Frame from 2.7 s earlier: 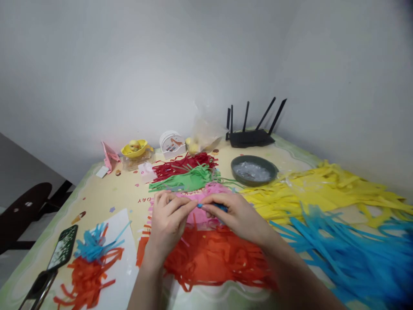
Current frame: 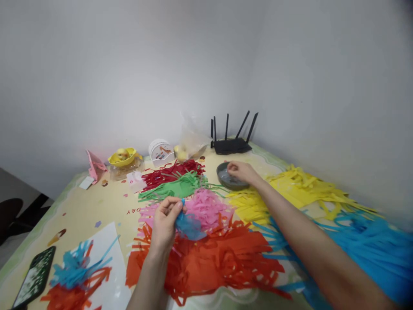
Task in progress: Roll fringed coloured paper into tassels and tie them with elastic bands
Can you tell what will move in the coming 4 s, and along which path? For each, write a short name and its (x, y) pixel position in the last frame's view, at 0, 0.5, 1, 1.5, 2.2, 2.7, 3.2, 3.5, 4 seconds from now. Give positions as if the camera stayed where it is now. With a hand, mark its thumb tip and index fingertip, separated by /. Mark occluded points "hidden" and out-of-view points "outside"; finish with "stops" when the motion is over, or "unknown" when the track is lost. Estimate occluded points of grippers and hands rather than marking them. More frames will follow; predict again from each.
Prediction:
blue fringed paper tassel: (188, 222) (180, 217) (176, 218) (180, 222) (181, 217) (184, 219) (66, 241) (72, 261) (72, 261)
left hand: (182, 202)/(180, 203) (185, 210)/(185, 210) (185, 214)/(186, 215) (188, 215)/(186, 218) (193, 215)/(189, 210) (191, 214)/(187, 216) (79, 261)/(84, 260) (125, 228)/(129, 223) (177, 194)/(174, 189)
right hand: (225, 170)/(225, 171) (191, 208)/(193, 207) (186, 213)/(189, 213) (191, 215)/(189, 213) (193, 208)/(193, 213) (196, 203)/(196, 209) (196, 210)/(195, 197) (188, 173)/(187, 174) (181, 181)/(182, 176)

